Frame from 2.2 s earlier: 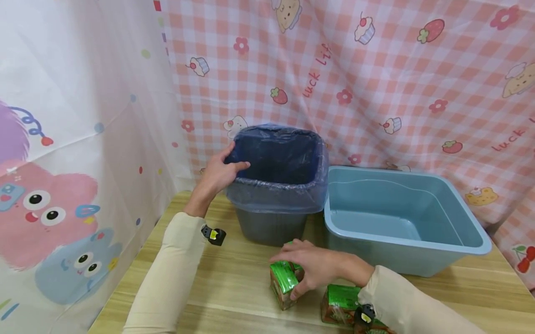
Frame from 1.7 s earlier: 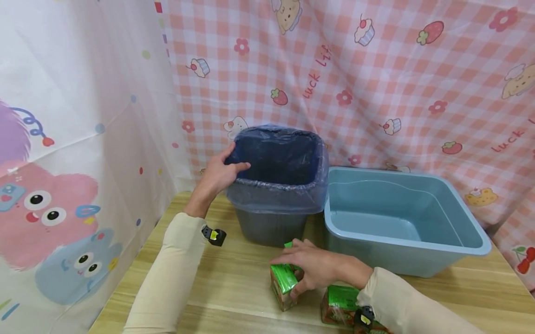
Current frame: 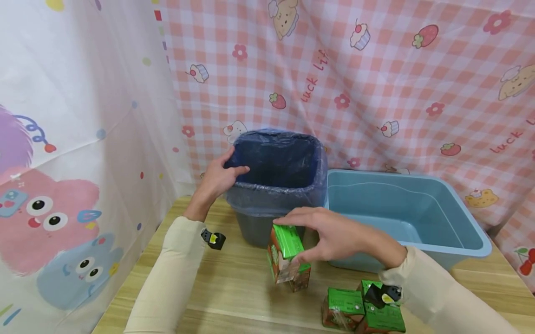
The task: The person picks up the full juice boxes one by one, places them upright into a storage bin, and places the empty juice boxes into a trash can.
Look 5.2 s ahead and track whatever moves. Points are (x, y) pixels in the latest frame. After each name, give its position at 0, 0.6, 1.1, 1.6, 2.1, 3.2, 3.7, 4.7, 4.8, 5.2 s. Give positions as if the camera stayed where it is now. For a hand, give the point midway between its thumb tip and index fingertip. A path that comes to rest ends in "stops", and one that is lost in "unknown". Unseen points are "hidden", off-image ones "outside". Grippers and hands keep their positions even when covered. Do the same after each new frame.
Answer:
green and orange juice box: (285, 251) (285, 225) (288, 203) (287, 179) (287, 153) (274, 159) (272, 162) (275, 165) (275, 165) (276, 185)
right hand: (279, 238) (287, 211) (293, 189) (299, 165) (302, 142) (278, 149) (274, 155) stops

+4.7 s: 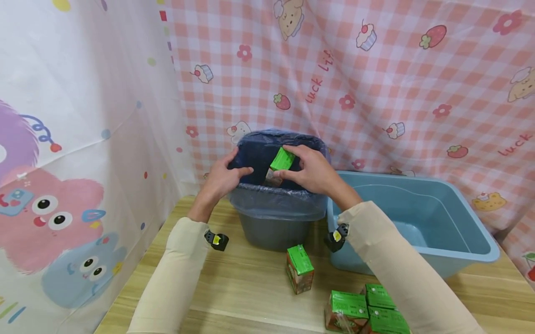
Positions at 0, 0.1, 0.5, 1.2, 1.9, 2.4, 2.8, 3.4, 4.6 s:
green and orange juice box: (279, 166) (279, 166) (280, 186) stops
right hand: (278, 160) (278, 160) (277, 159) (281, 156) (290, 163) (294, 177) (296, 201) (295, 234) (292, 256)

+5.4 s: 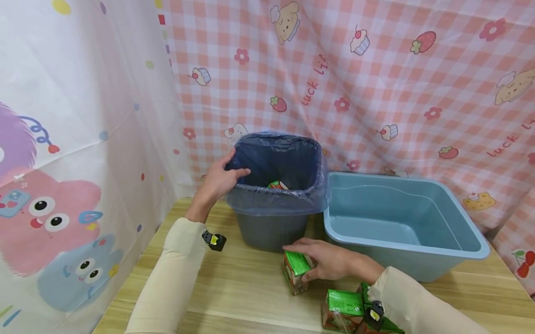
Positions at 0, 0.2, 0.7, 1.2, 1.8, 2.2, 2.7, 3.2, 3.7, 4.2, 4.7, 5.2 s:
green and orange juice box: (296, 271) (296, 273) (297, 274) (294, 272) (290, 266) (288, 260) (285, 253) (282, 239) (279, 214) (284, 179) (288, 157) (287, 155)
right hand: (290, 259) (289, 260) (289, 260) (287, 258) (283, 251) (283, 246) (281, 240) (280, 227) (282, 201) (291, 169) (295, 149) (292, 145)

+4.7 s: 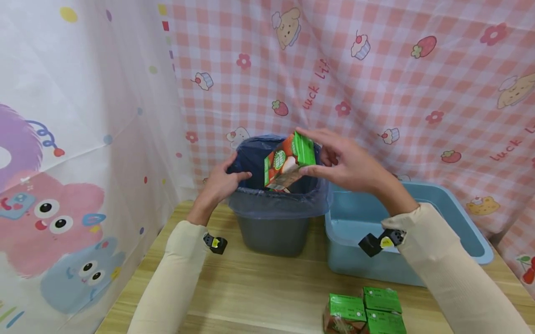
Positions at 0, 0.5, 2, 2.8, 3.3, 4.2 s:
green and orange juice box: (289, 161) (288, 158) (278, 170) (279, 172) (279, 172) hidden
right hand: (296, 152) (293, 148) (278, 163) (275, 167) (276, 167) (279, 161)

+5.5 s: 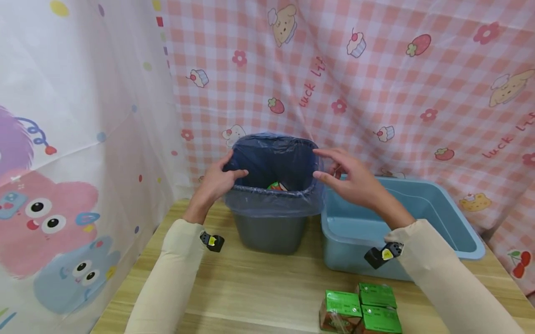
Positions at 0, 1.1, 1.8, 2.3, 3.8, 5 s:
right hand: (310, 164) (386, 189) (437, 203) (434, 206) stops

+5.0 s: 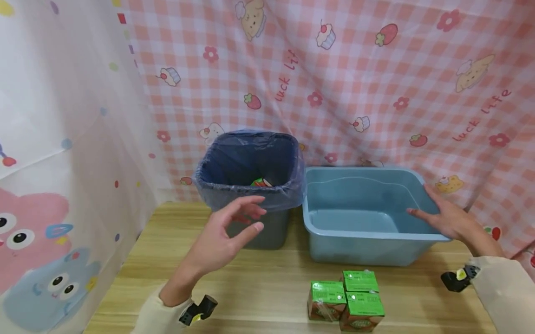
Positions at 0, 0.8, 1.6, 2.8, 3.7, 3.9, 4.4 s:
green and orange juice box: (327, 301) (327, 301) (327, 301) (327, 301) (325, 277) (329, 267) (344, 242)
left hand: (263, 210) (320, 267) (336, 284) (333, 290) (330, 268) (334, 258) (349, 234)

